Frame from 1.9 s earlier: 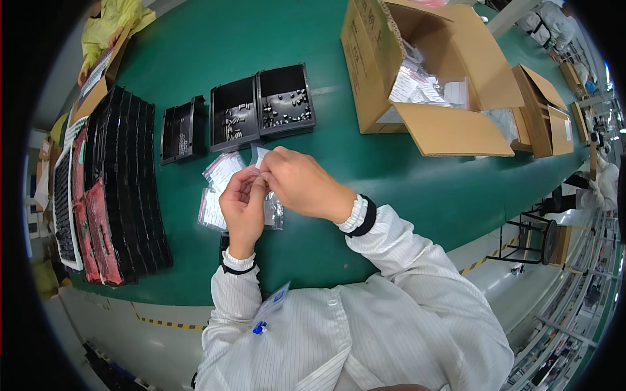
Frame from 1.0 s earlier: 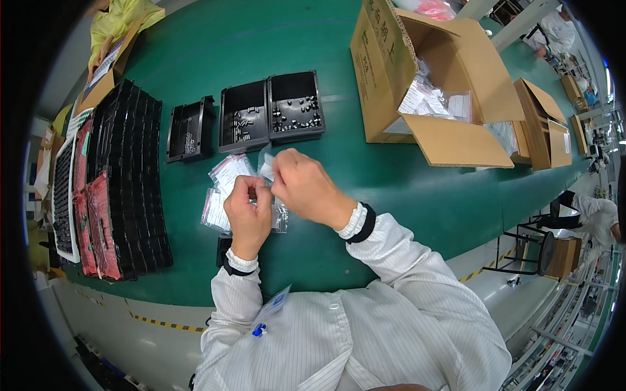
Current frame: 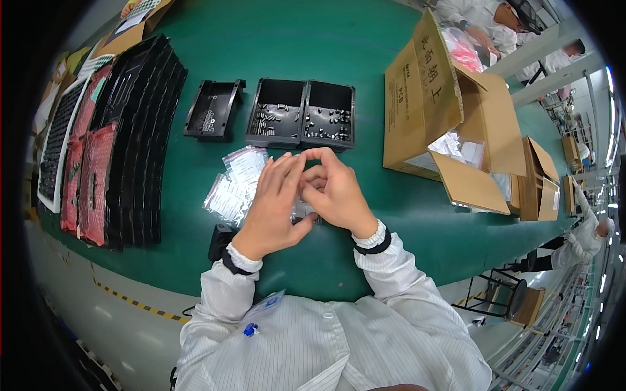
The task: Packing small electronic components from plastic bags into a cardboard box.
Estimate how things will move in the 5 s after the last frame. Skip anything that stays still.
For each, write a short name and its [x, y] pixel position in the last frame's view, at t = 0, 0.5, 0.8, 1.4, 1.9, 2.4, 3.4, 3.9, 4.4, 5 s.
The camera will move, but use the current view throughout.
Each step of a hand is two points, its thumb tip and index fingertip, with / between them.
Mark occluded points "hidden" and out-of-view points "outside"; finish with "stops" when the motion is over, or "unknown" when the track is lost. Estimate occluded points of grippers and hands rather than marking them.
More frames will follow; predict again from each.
small clear zip bag with label: [300, 186] [304, 201] [311, 211] [308, 201] [305, 198] [304, 198] [296, 197] [286, 191] [283, 188] [285, 182]
handful of small black-and-silver capacitors: hidden hidden hidden hidden hidden hidden [338, 125] [328, 137] hidden hidden
left hand: [305, 208]/[303, 157] [300, 198]/[304, 181] [310, 209]/[309, 201] [320, 197]/[307, 190] [318, 196]/[305, 186] [315, 194]/[303, 185] [311, 194]/[300, 184] [305, 182]/[290, 175] [295, 182]/[283, 175] [298, 178]/[285, 173]
right hand: [303, 186]/[305, 159] [303, 190]/[311, 150] [297, 202]/[307, 151] [325, 117]/[334, 111] [320, 136]/[319, 133] [323, 131]/[326, 121] [341, 104]/[329, 107] [333, 115]/[318, 128] [279, 187]/[278, 182] [282, 141]/[275, 117]

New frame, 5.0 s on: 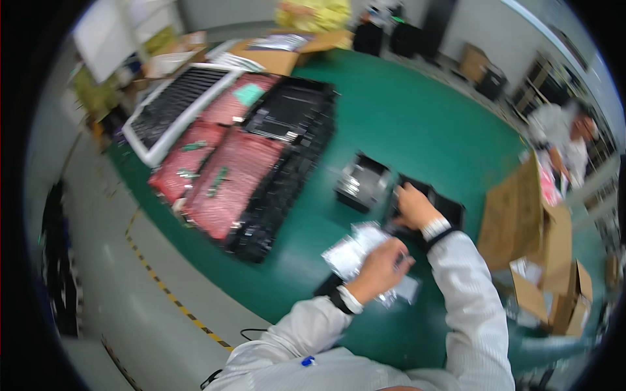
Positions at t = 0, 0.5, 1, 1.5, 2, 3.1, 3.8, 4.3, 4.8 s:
small clear zip bag with label: [400, 261] [412, 252] [411, 259] [405, 258] [400, 265] [403, 260] [395, 251] [394, 252] [401, 255]
handful of small metal screws: hidden hidden hidden [429, 201] [430, 205] hidden [429, 239] hidden hidden
left hand: [412, 261]/[403, 254] [420, 258]/[412, 251] [420, 264]/[412, 258] [418, 259]/[411, 252] [413, 262]/[406, 255] [413, 260]/[406, 253] [408, 251]/[399, 244] [399, 249]/[399, 239] [408, 254]/[400, 247]
right hand: [398, 224]/[400, 203] [409, 203]/[411, 194] [417, 198]/[416, 198] [439, 179]/[425, 190] [444, 180]/[424, 192] [405, 209]/[409, 205] [436, 212]/[417, 230] [412, 228]/[400, 248] [383, 181]/[384, 167]

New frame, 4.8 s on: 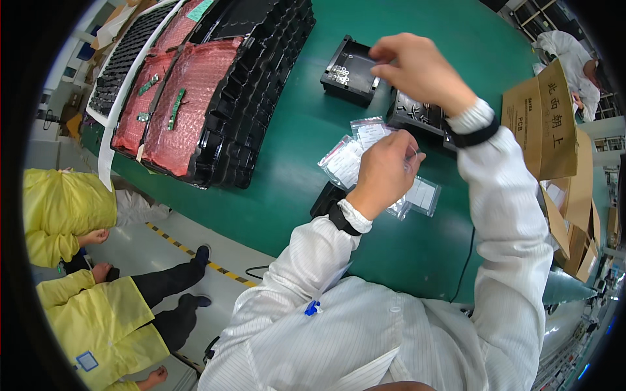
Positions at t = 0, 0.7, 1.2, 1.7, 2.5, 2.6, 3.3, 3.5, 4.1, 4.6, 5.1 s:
small clear zip bag with label: [411, 159] hidden hidden [420, 160] [415, 158] [414, 157] [386, 134] [386, 133] [397, 142] [420, 191] [429, 187]
handful of small metal washers: hidden hidden hidden [369, 52] [368, 50] [372, 51] [415, 103] [421, 115] hidden hidden hidden
left hand: [420, 158]/[410, 150] [417, 170]/[415, 153] [425, 164]/[418, 154] [426, 161]/[416, 154] [424, 160]/[413, 153] [423, 159]/[412, 151] [406, 132]/[391, 126] [407, 132]/[393, 124] [412, 140]/[403, 128] [433, 196]/[440, 154] [441, 178]/[439, 175]
right hand: [379, 69]/[378, 53] [347, 76]/[354, 65] [350, 69]/[357, 71] [371, 50]/[368, 52] [382, 22]/[367, 39] [384, 22]/[369, 40] [428, 51]/[404, 84] [438, 66]/[411, 98] [422, 110]/[408, 130] [437, 197]/[434, 188] [450, 183]/[448, 181]

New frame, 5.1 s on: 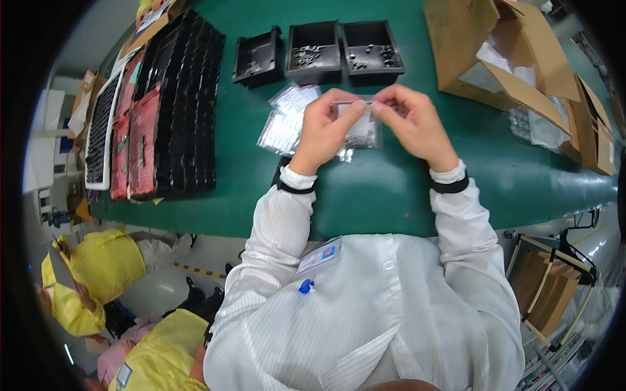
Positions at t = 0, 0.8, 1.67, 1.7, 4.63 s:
small clear zip bag with label: [356, 121] [366, 129] [432, 146] [449, 143] hidden
left hand: [363, 108]/[363, 107] [361, 130]/[370, 123] [374, 127]/[387, 119] [366, 122]/[379, 115] unknown
right hand: [374, 108]/[374, 107] [380, 117]/[384, 118] [454, 130]/[461, 135] [473, 127]/[480, 135] unknown

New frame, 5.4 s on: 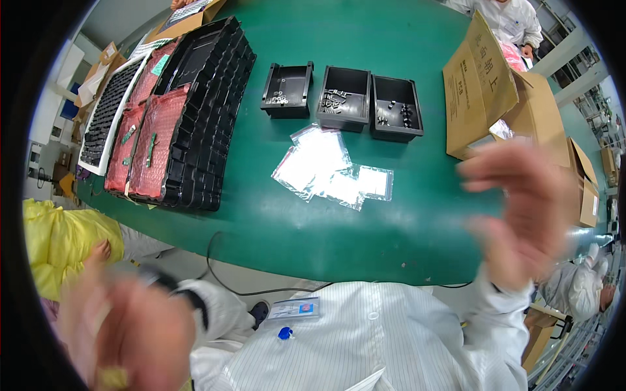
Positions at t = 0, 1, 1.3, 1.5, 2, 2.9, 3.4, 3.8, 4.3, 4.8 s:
small clear zip bag with label: [375, 182] [383, 170] [383, 182] [381, 177] [396, 166] [400, 162] [380, 164] [376, 168] [373, 173] [378, 176]
left hand: [108, 311]/[118, 282] [359, 180]/[362, 176] [356, 188]/[357, 191] [347, 178]/[359, 179] [376, 182]/[374, 176] [363, 168]/[364, 172] [357, 168]/[357, 174] [361, 172]/[356, 179] [361, 178]/[354, 186] [365, 181]/[358, 188]
right hand: [458, 218]/[492, 148] [410, 157]/[407, 147] [403, 168]/[394, 178] [396, 176]/[391, 183] [380, 185]/[381, 181] [376, 177]/[376, 174] [371, 177]/[375, 172] [369, 182]/[376, 178] [372, 186]/[377, 172] [377, 185]/[381, 158]

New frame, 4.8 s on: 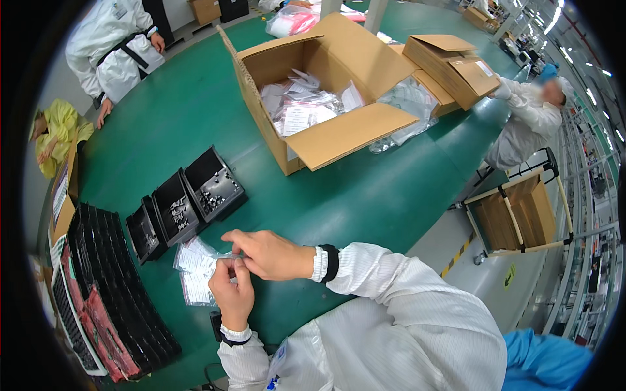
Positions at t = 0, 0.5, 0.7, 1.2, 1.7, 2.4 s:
small clear zip bag with label: [232, 258] [238, 257] [247, 264] [255, 273] [247, 270] [158, 293]
large open cardboard box: [308, 100] [308, 100] [308, 100] [308, 100] [259, 87] [208, 55]
left hand: [237, 260]/[238, 268] [257, 260]/[230, 237] [257, 261]/[243, 244] [262, 261]/[251, 257] [260, 260]/[245, 256] [154, 275]/[149, 279]
right hand: [245, 257]/[228, 237] [242, 260]/[227, 231] [247, 261]/[232, 229] [302, 218]/[305, 204] [289, 129]/[302, 97] [236, 79]/[250, 52]

